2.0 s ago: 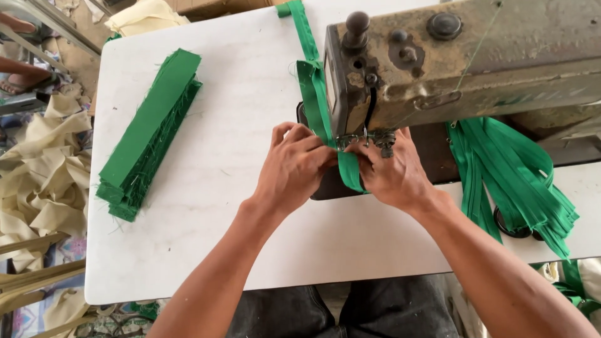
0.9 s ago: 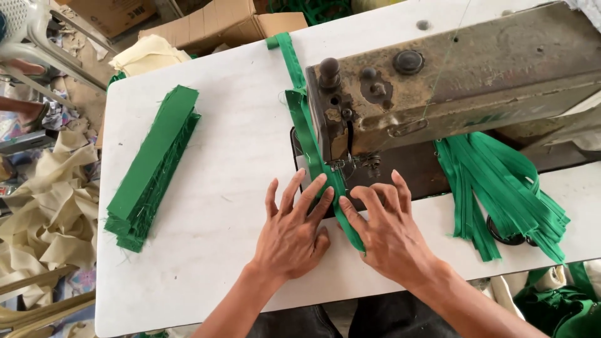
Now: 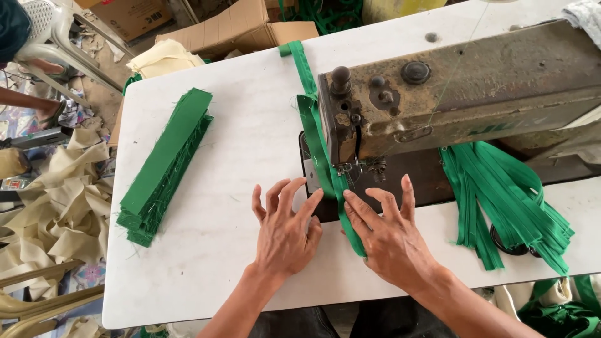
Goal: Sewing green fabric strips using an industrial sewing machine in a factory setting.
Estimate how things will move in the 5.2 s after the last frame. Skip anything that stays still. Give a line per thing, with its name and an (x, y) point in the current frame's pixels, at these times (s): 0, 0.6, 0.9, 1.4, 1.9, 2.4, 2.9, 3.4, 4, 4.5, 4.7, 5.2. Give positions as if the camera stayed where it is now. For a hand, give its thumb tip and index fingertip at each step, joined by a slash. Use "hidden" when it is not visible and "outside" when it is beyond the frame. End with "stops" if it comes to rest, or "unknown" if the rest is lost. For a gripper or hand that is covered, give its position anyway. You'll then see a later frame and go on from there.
green zipper sewn to fabric strip: (330, 175) (331, 176) (332, 175) (332, 177) (322, 164) (322, 162) (319, 160) (316, 158) (316, 160) (315, 150) (313, 142) (317, 142)
left hand: (310, 219)/(321, 196) (311, 215)/(317, 197) (313, 217)/(318, 198) (336, 230)/(343, 195) (332, 217)/(339, 181) (330, 203)/(337, 182) (329, 198)/(336, 177) (338, 195)/(337, 181) (338, 201)/(338, 186) (335, 189)/(333, 177) (335, 185)/(334, 173) (326, 182)/(329, 158)
right hand: (368, 232)/(346, 205) (367, 238)/(346, 205) (370, 235)/(346, 205) (352, 229)/(355, 216) (323, 264)/(349, 207) (491, 217)/(526, 178) (552, 193)/outside (543, 193)/(586, 157) (545, 193)/outside (562, 191)/outside (453, 251)/(465, 211) (337, 297)/(345, 229)

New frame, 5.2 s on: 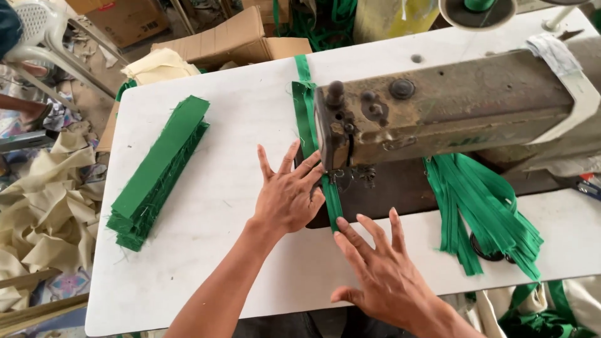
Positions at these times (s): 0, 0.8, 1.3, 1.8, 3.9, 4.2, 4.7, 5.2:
green zipper sewn to fabric strip: (312, 150) (309, 123) (306, 114) stops
green zipper: hidden hidden hidden hidden (352, 293) (380, 290) (381, 294) (370, 302)
green fabric strip: (161, 155) (161, 155) (161, 155) (161, 155) (161, 155) (171, 145) (132, 152) (270, 249)
left hand: (319, 188)/(322, 166) (319, 156)/(319, 132) (324, 159)/(315, 122) (305, 188)/(274, 155) (216, 232)/(205, 224) (173, 150)/(154, 140) (129, 142)/(125, 143) (265, 242)/(272, 227)
right hand: (330, 299)/(338, 234) (315, 263)/(331, 202) (311, 257)/(331, 199) (445, 179)/(455, 168) (350, 304)/(350, 295) (405, 280)/(399, 274) (409, 288)/(407, 287) (375, 310)/(384, 302)

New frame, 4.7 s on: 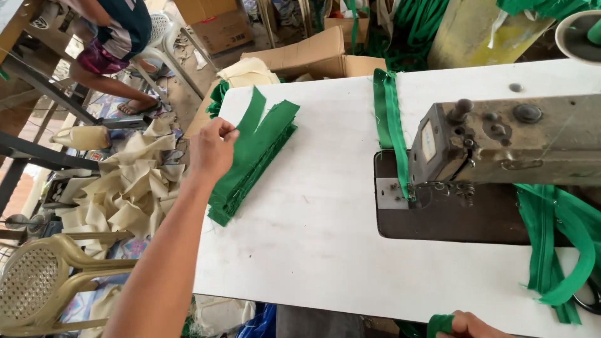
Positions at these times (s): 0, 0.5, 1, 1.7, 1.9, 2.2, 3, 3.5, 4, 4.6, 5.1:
green zipper: (439, 326) (437, 327) (431, 309) outside outside outside (412, 280) (413, 290) (415, 283) (411, 299) (417, 299)
green fabric strip: (237, 143) (346, 251) (360, 242) (360, 242) (356, 251) (406, 289) (401, 274) (402, 286) (405, 279) (404, 293) (406, 291)
left hand: (235, 134)/(232, 134) (339, 244)/(348, 231) (434, 297)/(435, 296) (397, 283)/(398, 287) (354, 218)/(352, 195) (403, 277)/(401, 246) (397, 264)/(401, 246) (414, 280)/(406, 258) (411, 275)/(411, 257) (417, 281)/(412, 258) (418, 283)/(413, 258)
right hand: (474, 326)/(471, 325) (444, 336)/(453, 331) (435, 317)/(432, 300) outside outside (435, 327)/(422, 327) (405, 237)/(410, 240) (408, 238)/(410, 239) (426, 298)/(434, 305) outside (424, 246)/(423, 234)

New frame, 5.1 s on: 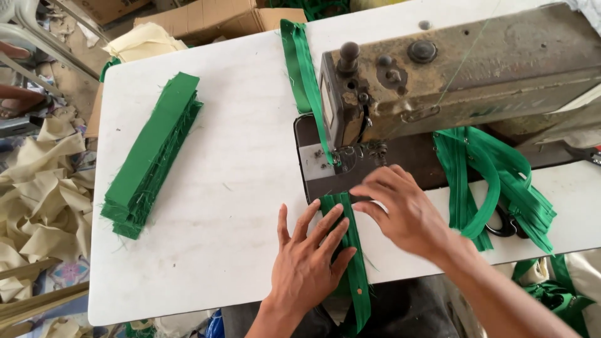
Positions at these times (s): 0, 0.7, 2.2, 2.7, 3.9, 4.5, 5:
right hand: (357, 208)/(355, 196) (348, 197)/(351, 203) (368, 213)/(347, 205) (362, 218)/(352, 207) (347, 204)/(351, 207) (350, 202)/(347, 199) (350, 203)/(350, 200)

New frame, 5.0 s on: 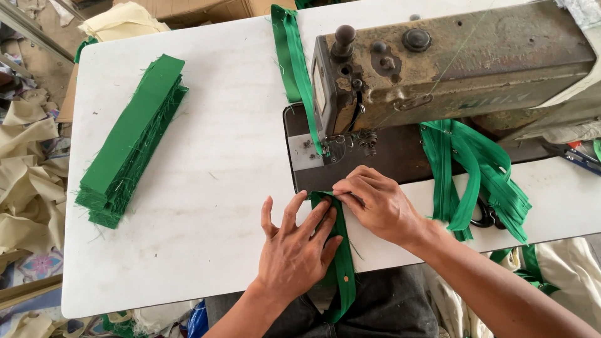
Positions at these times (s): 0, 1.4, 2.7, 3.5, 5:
green zipper: (344, 257) (344, 258) (345, 256) (345, 246) (337, 222)
green fabric strip: (331, 257) (331, 259) (333, 258) (332, 250) (327, 221)
right hand: (337, 194)/(337, 191) (348, 199)/(332, 186) (351, 233)/(344, 202) (354, 203)/(349, 174) (343, 219)/(339, 184)

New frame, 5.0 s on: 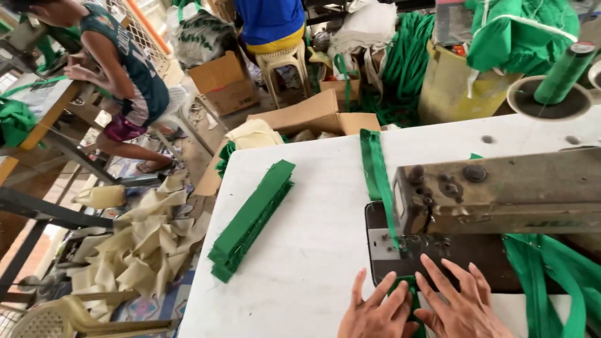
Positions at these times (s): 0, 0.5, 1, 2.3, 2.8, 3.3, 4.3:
green zipper: (412, 315) outside outside (413, 312) (414, 312) outside (413, 321)
green fabric strip: (402, 312) outside outside (404, 310) (404, 311) outside (398, 321)
left hand: (417, 318)/(410, 300) (415, 321)/(409, 293) (417, 321)/(409, 292) (415, 315)/(412, 296) (413, 317)/(412, 294) (403, 311)/(407, 282) (405, 287)/(403, 263)
right hand: (419, 315)/(414, 276) (418, 316)/(414, 278) (415, 320)/(413, 282) (414, 323)/(411, 283) (415, 326)/(411, 285) (410, 320)/(409, 281) (402, 304)/(406, 255)

